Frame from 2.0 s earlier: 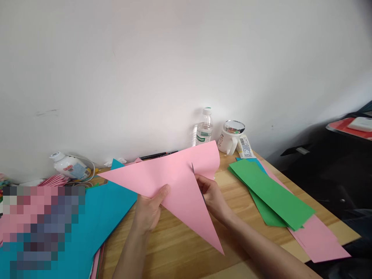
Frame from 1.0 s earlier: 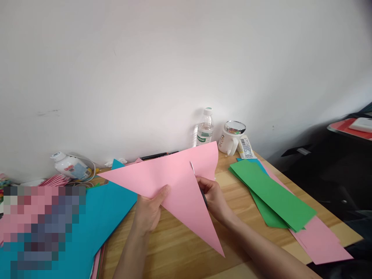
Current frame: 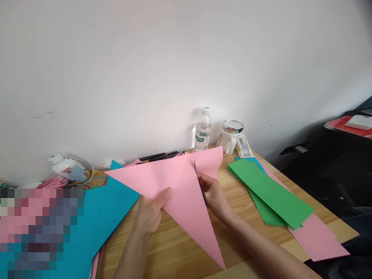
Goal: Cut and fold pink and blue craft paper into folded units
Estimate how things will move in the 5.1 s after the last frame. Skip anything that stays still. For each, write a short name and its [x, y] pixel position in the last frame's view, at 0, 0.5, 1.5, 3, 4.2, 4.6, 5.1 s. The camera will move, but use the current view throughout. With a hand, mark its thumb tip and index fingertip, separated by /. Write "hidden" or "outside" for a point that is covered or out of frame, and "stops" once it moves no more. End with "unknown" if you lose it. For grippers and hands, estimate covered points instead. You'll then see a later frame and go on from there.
pink square paper sheet: [174, 192] [175, 192] [176, 193] [179, 195] [160, 182] [167, 190] [168, 191]
black-handled scissors: [201, 184] [201, 184] [201, 184] [204, 183] [220, 210] [237, 200] [238, 180]
pink paper strip: [209, 163] [209, 163] [210, 163] [208, 167] [229, 253] [243, 235] [258, 200]
left hand: [173, 187]/[163, 170] [172, 187]/[165, 173] [173, 188]/[166, 172] [176, 190]/[167, 172] [157, 178]/[149, 172] [159, 179]/[153, 175] [158, 178]/[155, 174]
right hand: [187, 192]/[187, 183] [187, 191]/[187, 184] [188, 190]/[188, 184] [194, 187]/[197, 189] [225, 217]/[219, 206] [239, 200]/[232, 193] [244, 182]/[233, 170]

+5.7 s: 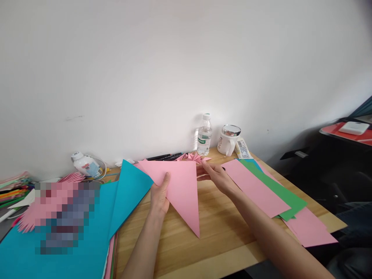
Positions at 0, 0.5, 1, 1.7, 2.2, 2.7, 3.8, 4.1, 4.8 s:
pink square paper sheet: [178, 186] [183, 179] [190, 179] [172, 173] [177, 171] [180, 188] [190, 194] [186, 166] [183, 169]
black-handled scissors: [207, 174] [224, 172] [224, 172] [224, 172] [224, 172] [224, 172] hidden hidden hidden
left hand: [171, 172]/[167, 169] [167, 171]/[163, 168] [168, 183]/[176, 164] [147, 174]/[149, 164] [143, 173]/[151, 164] [145, 169]/[160, 164] [171, 188]/[171, 176] [159, 175]/[166, 170] [166, 174]/[164, 173]
right hand: [202, 163]/[193, 171] [196, 173]/[197, 180] [194, 180]/[193, 180] [200, 171]/[196, 166] [203, 168]/[200, 163] [202, 169]/[198, 167] [205, 176]/[205, 175] [207, 165]/[204, 166] [203, 169]/[200, 168]

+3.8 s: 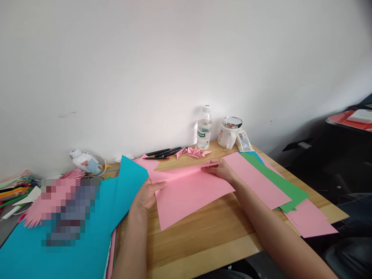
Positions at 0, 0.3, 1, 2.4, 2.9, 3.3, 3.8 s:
pink square paper sheet: [189, 188] [184, 161] [181, 163] [187, 159] [185, 163] [184, 174] [184, 173]
left hand: [169, 184]/[169, 171] [157, 170]/[164, 165] [163, 169]/[162, 169] [170, 173]/[171, 172] [171, 173]/[161, 161] [163, 170]/[160, 168] [162, 168]/[160, 167]
right hand: [203, 170]/[204, 169] [206, 160]/[203, 161] [201, 163]/[199, 163] [208, 157]/[207, 154] [207, 158]/[206, 154] [202, 164]/[200, 158] [203, 160]/[203, 163]

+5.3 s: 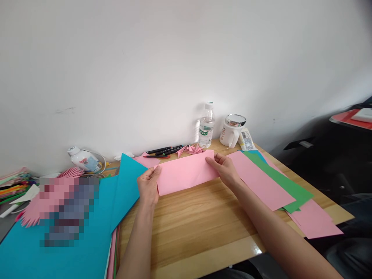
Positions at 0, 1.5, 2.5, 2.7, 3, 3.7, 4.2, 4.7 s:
pink square paper sheet: [186, 173] [187, 173] [189, 191] [191, 206] stops
left hand: [163, 167]/[161, 165] [163, 167]/[161, 166] [161, 181]/[161, 185] [161, 197]/[163, 201] [161, 200]/[164, 200] [170, 206]/[178, 201] [191, 217]/[193, 198] [195, 217]/[191, 195]
right hand: [207, 158]/[206, 158] [210, 155]/[209, 159] [209, 170]/[211, 175] [212, 182]/[213, 187] [212, 184]/[213, 187] [210, 187]/[205, 189] [198, 199]/[193, 200] [195, 216]/[191, 195]

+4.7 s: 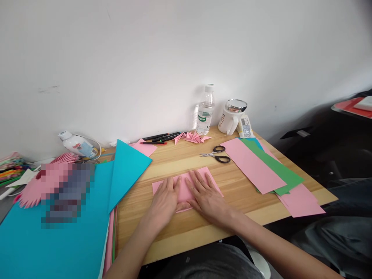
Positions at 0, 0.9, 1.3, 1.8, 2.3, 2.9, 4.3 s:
pink square paper sheet: [184, 190] [186, 192] [187, 193] [185, 195] [177, 162] [178, 163] [179, 173]
left hand: [189, 199]/[185, 179] [164, 213]/[161, 185] [164, 206]/[144, 179] [164, 191]/[160, 183] [151, 158]/[151, 156] [148, 158]/[146, 158] [155, 163]/[152, 160]
right hand: [189, 199]/[185, 180] [219, 192]/[210, 177] [218, 182]/[215, 173] [209, 178]/[208, 167] [205, 144]/[203, 148] [204, 145]/[201, 146] [199, 154]/[196, 149]

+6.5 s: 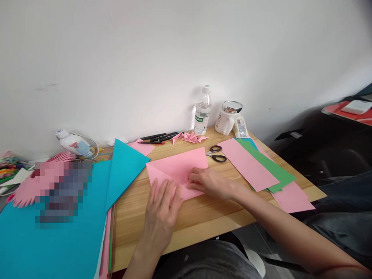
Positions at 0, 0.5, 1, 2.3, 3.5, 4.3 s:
left hand: [178, 197]/[181, 186] [175, 209]/[186, 195] [176, 208]/[185, 193] [175, 213]/[181, 198] [175, 213]/[181, 197] [173, 212]/[184, 195]
right hand: [189, 186]/[194, 188] [196, 195]/[190, 188] [197, 196]/[187, 184] [196, 196]/[185, 183] [212, 197]/[199, 185] [209, 178]/[203, 177]

